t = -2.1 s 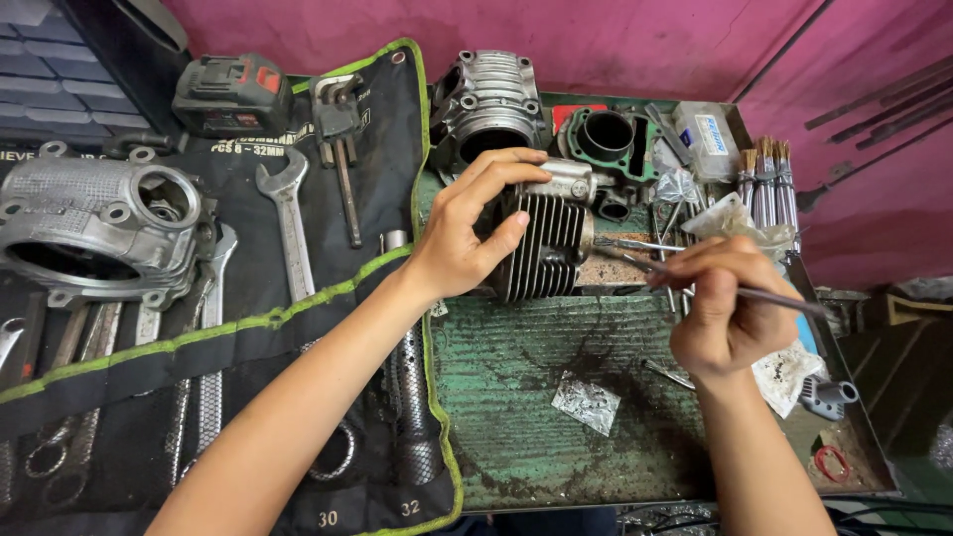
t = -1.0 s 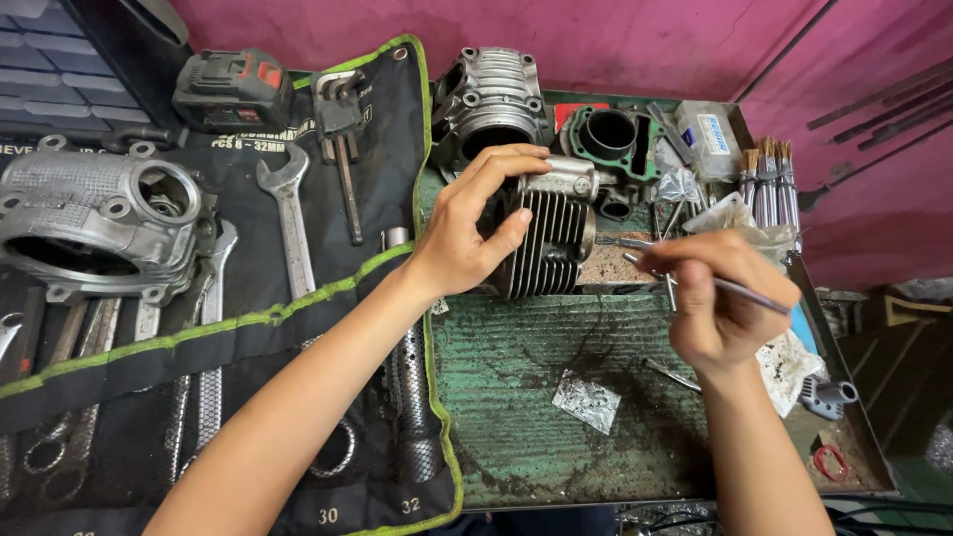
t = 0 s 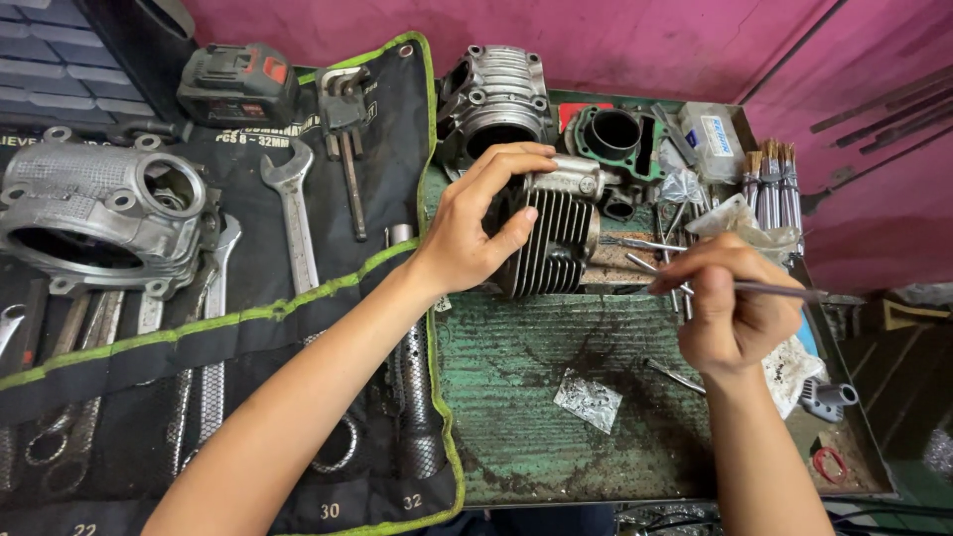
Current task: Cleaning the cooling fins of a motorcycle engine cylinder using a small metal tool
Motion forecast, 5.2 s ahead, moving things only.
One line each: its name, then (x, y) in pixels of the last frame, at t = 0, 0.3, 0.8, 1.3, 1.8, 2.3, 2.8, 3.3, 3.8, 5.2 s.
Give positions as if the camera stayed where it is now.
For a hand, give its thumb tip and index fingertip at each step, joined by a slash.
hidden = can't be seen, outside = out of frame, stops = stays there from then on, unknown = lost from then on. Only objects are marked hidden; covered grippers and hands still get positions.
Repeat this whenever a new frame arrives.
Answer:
thin purple-handled brush: (697, 289) (687, 268) (680, 278) (681, 281) (709, 247) (708, 249) (694, 251) (696, 279) (644, 279) (733, 241)
left hand: (535, 206)/(551, 170) (536, 207)/(552, 171) (534, 206)/(549, 169) (532, 206)/(547, 157) (532, 207)/(546, 159) (532, 209)/(547, 159) (539, 223)/(551, 162) (539, 221)/(551, 161) (539, 230)/(555, 168) (535, 210)/(548, 157)
right hand: (715, 266)/(670, 275) (694, 259)/(658, 253) (701, 264)/(663, 274) (698, 273)/(657, 276) (724, 250)/(698, 228) (727, 261)/(693, 233) (716, 250)/(673, 243) (714, 275)/(675, 273) (623, 283)/(608, 269) (760, 236)/(717, 234)

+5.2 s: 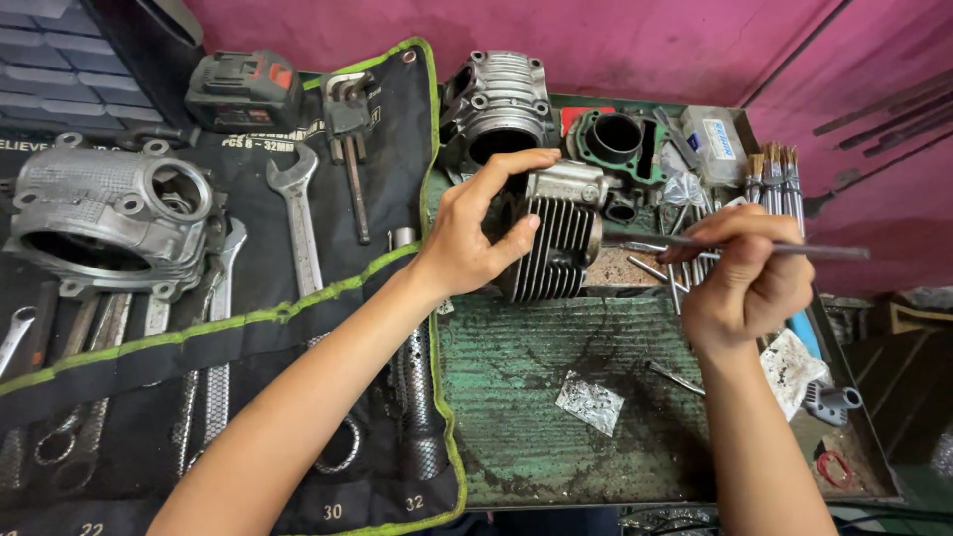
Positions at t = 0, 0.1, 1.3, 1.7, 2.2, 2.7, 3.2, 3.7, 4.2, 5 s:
thin purple-handled brush: (733, 244) (714, 246) (659, 226) (666, 224) (695, 241) (718, 248) (643, 245) (648, 240) (738, 239) (629, 243)
right hand: (758, 240)/(717, 237) (737, 241)/(698, 242) (639, 234)/(630, 220) (648, 229)/(639, 216) (684, 248)/(673, 226) (749, 246)/(705, 243) (626, 240)/(617, 238) (618, 244)/(623, 224) (743, 241)/(717, 222) (613, 239)/(598, 240)

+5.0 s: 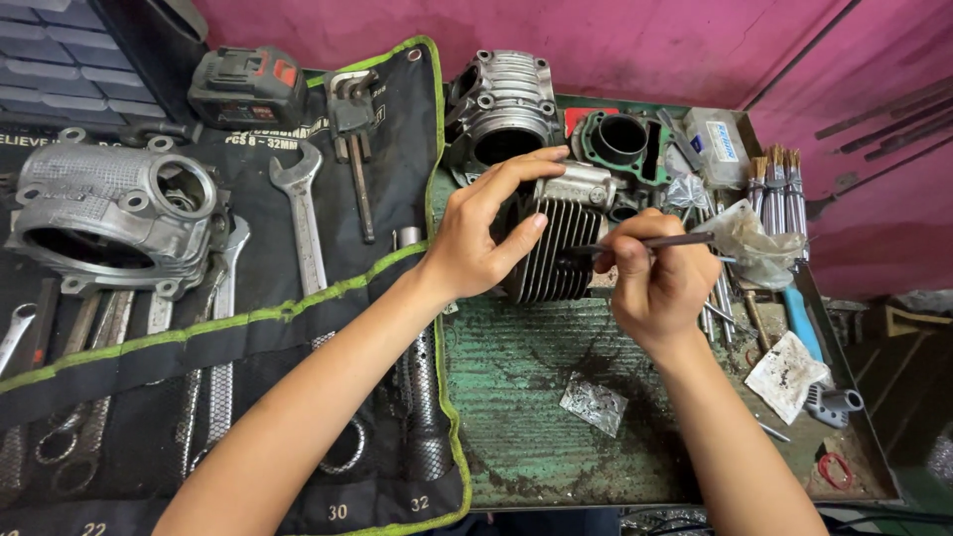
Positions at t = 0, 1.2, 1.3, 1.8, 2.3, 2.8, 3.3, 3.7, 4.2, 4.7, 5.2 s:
thin purple-handled brush: (637, 244) (703, 253) (678, 251) (652, 254) (648, 246) (706, 265) (647, 258) (672, 237) (691, 255) (693, 258) (683, 273)
right hand: (622, 240)/(606, 241) (714, 258)/(685, 242) (688, 249)/(646, 242) (646, 245)/(622, 250) (616, 245)/(617, 234) (702, 276)/(698, 243) (656, 250)/(620, 258) (674, 245)/(650, 222) (720, 256)/(675, 237) (699, 255)/(669, 244) (710, 261)/(668, 258)

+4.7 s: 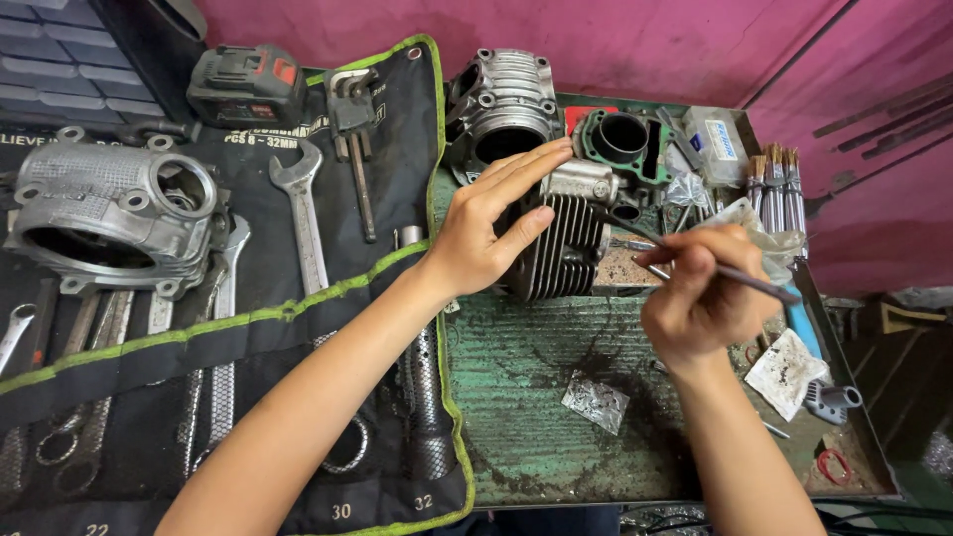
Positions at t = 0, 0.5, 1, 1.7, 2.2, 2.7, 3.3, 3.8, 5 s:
thin purple-handled brush: (695, 256) (685, 271) (702, 249) (707, 250) (701, 264) (721, 251) (719, 258) (718, 247) (715, 245)
right hand: (701, 253)/(671, 242) (712, 258)/(670, 256) (729, 243)/(688, 237) (738, 249)/(692, 242) (726, 245)/(685, 252) (741, 249)/(701, 240) (743, 247)/(694, 251) (750, 246)/(699, 238) (739, 246)/(696, 236)

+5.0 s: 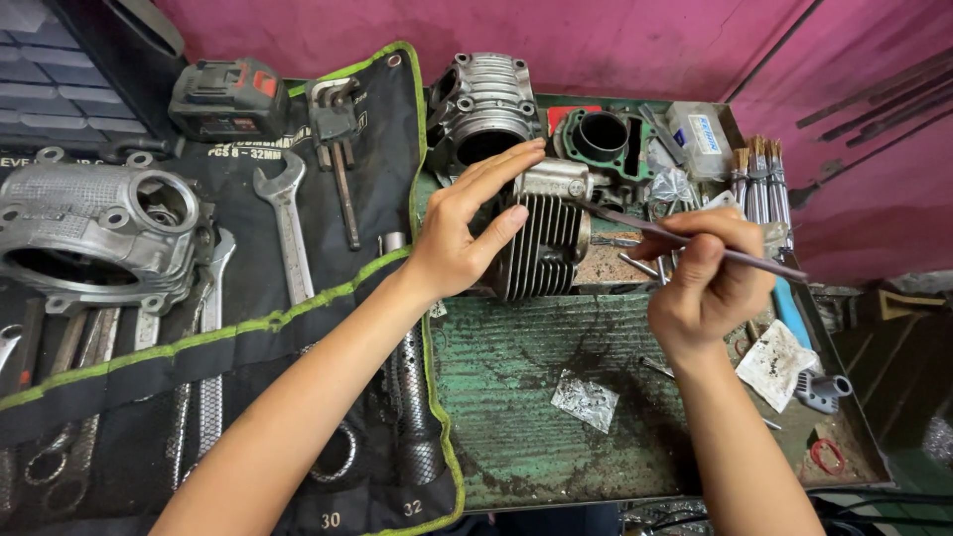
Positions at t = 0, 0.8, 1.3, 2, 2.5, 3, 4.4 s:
thin purple-handled brush: (689, 240) (686, 250) (682, 247) (694, 258) (692, 250) (676, 252) (670, 253)
right hand: (712, 240)/(672, 232) (714, 249)/(668, 237) (702, 247)/(663, 233) (715, 248)/(673, 239) (718, 249)/(668, 237) (699, 252)/(656, 238) (681, 251)/(648, 245)

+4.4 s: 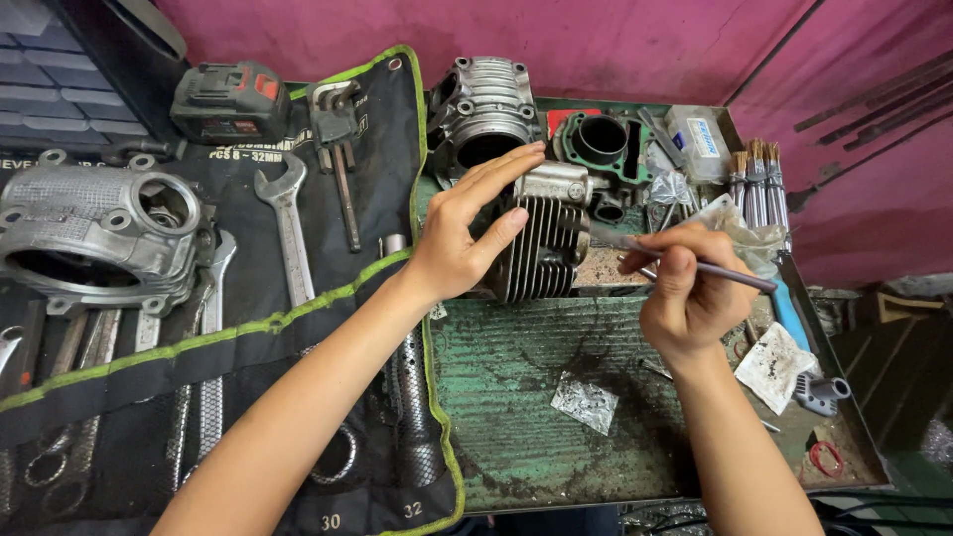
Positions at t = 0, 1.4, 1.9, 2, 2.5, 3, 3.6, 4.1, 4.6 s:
thin purple-handled brush: (669, 256) (652, 251) (682, 256) (693, 265) (684, 258) (699, 270) (701, 268) (691, 263) (683, 261)
left hand: (527, 211)/(542, 157) (532, 230)/(538, 160) stops
right hand: (680, 254)/(647, 248) (666, 253)/(630, 239) (688, 247)/(657, 241) (708, 256)/(674, 248) (693, 251)/(659, 244) (722, 255)/(682, 256) (716, 252)/(683, 252) (707, 253)/(673, 250) (689, 249)/(659, 254)

